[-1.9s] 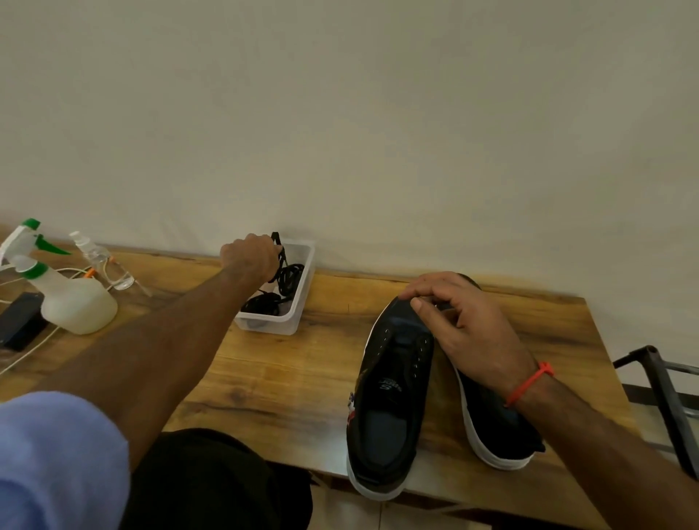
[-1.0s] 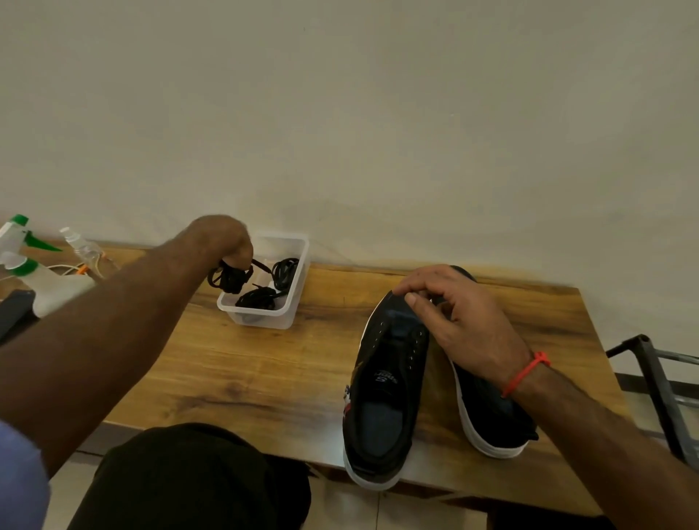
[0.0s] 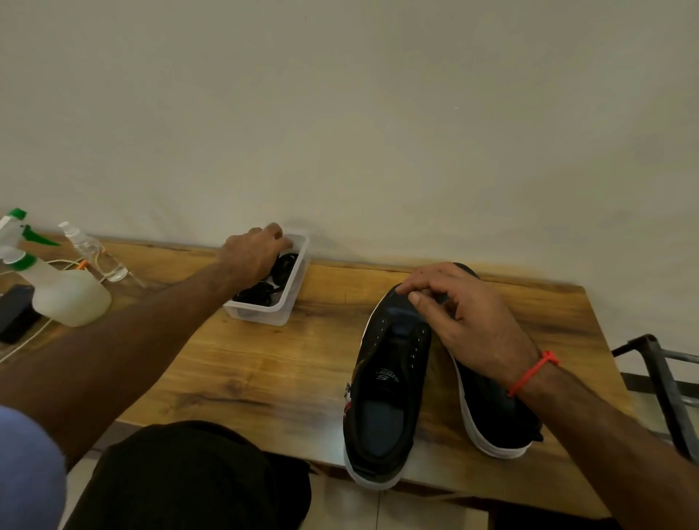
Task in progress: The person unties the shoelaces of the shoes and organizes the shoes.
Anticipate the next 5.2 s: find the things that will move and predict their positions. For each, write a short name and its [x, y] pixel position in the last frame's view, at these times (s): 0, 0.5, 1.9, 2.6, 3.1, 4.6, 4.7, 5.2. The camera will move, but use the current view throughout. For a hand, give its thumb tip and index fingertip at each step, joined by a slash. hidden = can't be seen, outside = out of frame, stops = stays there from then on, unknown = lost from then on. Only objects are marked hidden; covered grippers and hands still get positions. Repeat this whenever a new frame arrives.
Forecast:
left hand: [271, 263]/[284, 242] [263, 263]/[263, 255] [256, 276]/[254, 276] [256, 260]/[263, 244] [272, 279]/[263, 271] [284, 247]/[288, 239] [313, 251]/[314, 247] [402, 350]/[395, 320]
right hand: [415, 294]/[399, 290] [418, 294]/[401, 291] [419, 292]/[403, 288] [420, 293]/[404, 289] [421, 293]/[405, 290] [452, 276]/[437, 274] [468, 284]/[454, 274] [477, 344]/[475, 300]

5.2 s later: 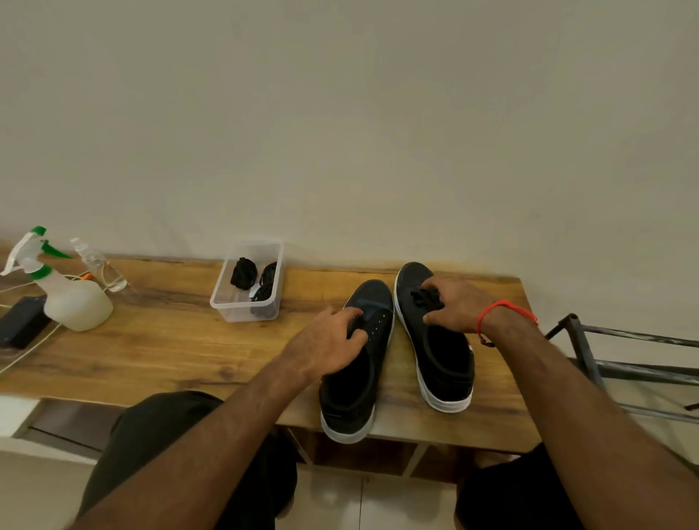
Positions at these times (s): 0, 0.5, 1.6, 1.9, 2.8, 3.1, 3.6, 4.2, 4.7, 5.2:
black sneaker without laces: [357, 361] [355, 360] [336, 329] [339, 322] stops
black sneaker with laces: [435, 337] [428, 335] [402, 335] stops
long black shoelace: [424, 297] [424, 297] [424, 297] [410, 299] [402, 300] [403, 298] [405, 300] [409, 304] stops
left hand: [363, 327]/[360, 306] [354, 328]/[356, 322] [350, 281]/[349, 264] [413, 297]/[406, 293] [390, 293]/[395, 288] [388, 283]/[393, 279] [402, 331]/[396, 284] [392, 309]/[398, 298] [398, 326]/[395, 290] [398, 329]/[394, 290]
right hand: [424, 320]/[423, 288] [424, 325]/[413, 301] [423, 290]/[411, 272] [418, 307]/[413, 295] [413, 310]/[407, 299] [418, 302]/[414, 303] [425, 304]/[418, 302] [425, 321]/[420, 313] [424, 322]/[421, 313] [425, 323]/[425, 323]

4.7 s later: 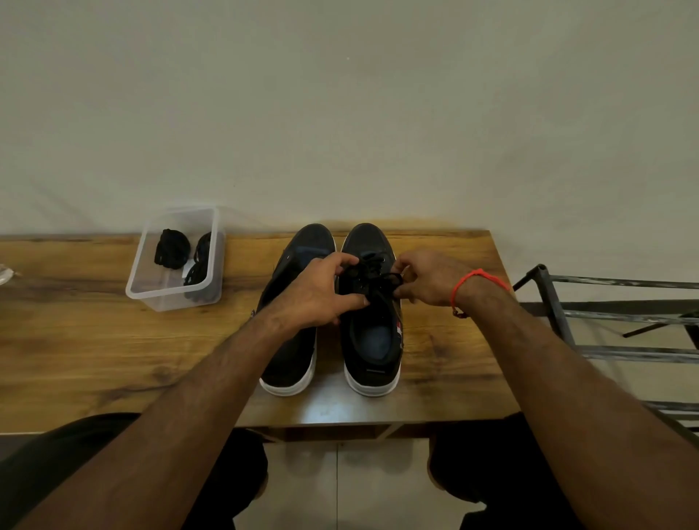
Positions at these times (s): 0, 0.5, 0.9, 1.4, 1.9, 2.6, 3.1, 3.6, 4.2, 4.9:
long black shoelace: [377, 276] [377, 276] [379, 269] [383, 266] [392, 260] [395, 276] [375, 277] [398, 260] [370, 284] [368, 283]
left hand: [364, 300]/[357, 257] [364, 303]/[356, 256] [363, 305]/[357, 256] [361, 309]/[356, 254] [360, 309]/[356, 256] [366, 299]/[370, 262] [366, 300]/[360, 269] [361, 306]/[356, 263] [368, 281]/[368, 276] [363, 275]/[366, 282]
right hand: [393, 291]/[390, 282] [394, 293]/[394, 292] [403, 265]/[404, 262] [418, 236]/[413, 227] [461, 202]/[464, 195] [443, 215]/[438, 215] [382, 272]/[380, 273] [477, 185]/[474, 185] [370, 283]/[374, 280] [372, 282]/[372, 281]

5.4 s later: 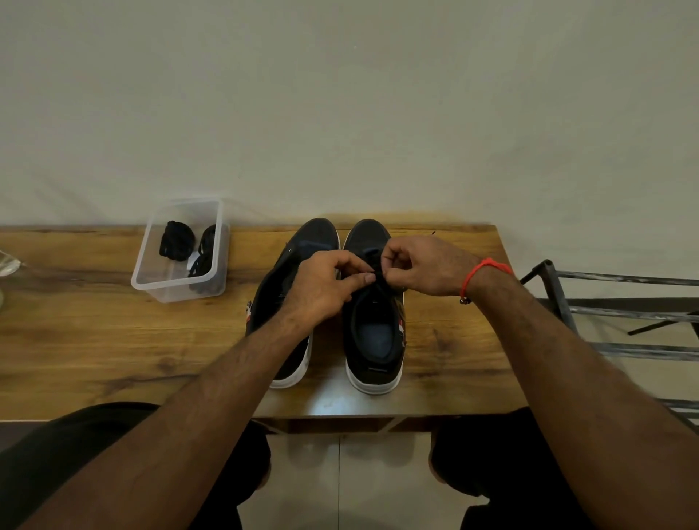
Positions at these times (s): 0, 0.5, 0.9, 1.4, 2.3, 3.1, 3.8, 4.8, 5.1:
long black shoelace: [378, 274] [372, 270] [361, 249] [371, 272] [371, 276] [374, 272] [372, 269] [380, 275] [371, 272]
left hand: [373, 275]/[373, 269] [362, 261]/[370, 271] [311, 189]/[319, 204] [226, 167]/[260, 166] [370, 276]/[367, 268] [359, 268]/[355, 276] [358, 246]/[359, 262] [291, 192]/[300, 209] [318, 230]/[281, 254]
right hand: [383, 274]/[383, 272] [376, 275]/[379, 273] [379, 260]/[386, 268] [467, 160]/[470, 162] [374, 275]/[370, 270] [386, 275]/[388, 275] [382, 269]/[387, 276] [495, 181]/[480, 203] [439, 229]/[445, 221]

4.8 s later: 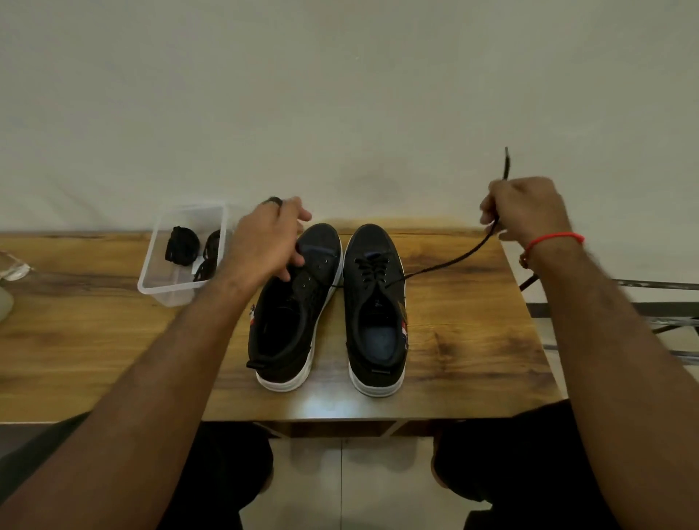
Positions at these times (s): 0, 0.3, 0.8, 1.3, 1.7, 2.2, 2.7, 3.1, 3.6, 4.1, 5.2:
long black shoelace: [381, 279] [372, 276] [372, 276] [372, 276] [377, 269] [380, 264] [369, 247] [357, 241] [374, 233] [359, 256] [382, 262]
left hand: [295, 198]/[303, 215] [320, 236]/[284, 259] [371, 296]/[352, 281] [348, 298]/[346, 267] [359, 289]/[351, 269] [373, 256]/[375, 254] [364, 254]/[355, 236] [353, 228]/[361, 232] [353, 208]/[326, 210] [336, 235]/[294, 199] [361, 281]/[367, 266]
right hand: [494, 187]/[480, 208] [440, 234]/[446, 227] [370, 287]/[363, 269] [394, 284]/[391, 262] [401, 281]/[397, 261] [390, 280]/[381, 270] [373, 235]/[378, 240] [369, 259]/[366, 252] [381, 214]/[381, 218] [374, 281]/[370, 274] [394, 252]/[400, 252]

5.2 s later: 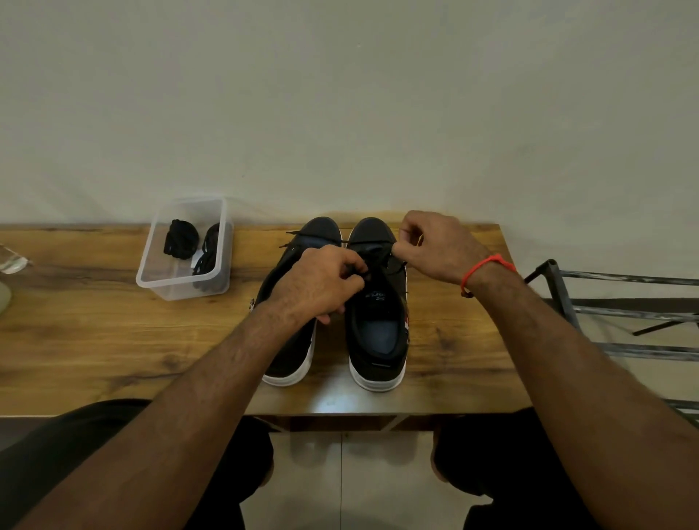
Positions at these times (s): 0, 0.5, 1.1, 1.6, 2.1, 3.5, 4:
long black shoelace: [383, 256] [376, 236] [368, 227] [375, 249] [373, 254] [358, 251] [361, 257]
left hand: [362, 275]/[368, 260] [369, 223]/[370, 210] [360, 211]/[365, 205] [356, 247]/[358, 232] [356, 247]/[363, 255] [344, 230]/[331, 207] [366, 280]/[364, 238]
right hand: [396, 246]/[402, 246] [367, 254]/[366, 250] [366, 249]/[358, 243] [421, 187]/[411, 199] [383, 258]/[387, 259] [372, 261]/[373, 260] [369, 255]/[372, 265]

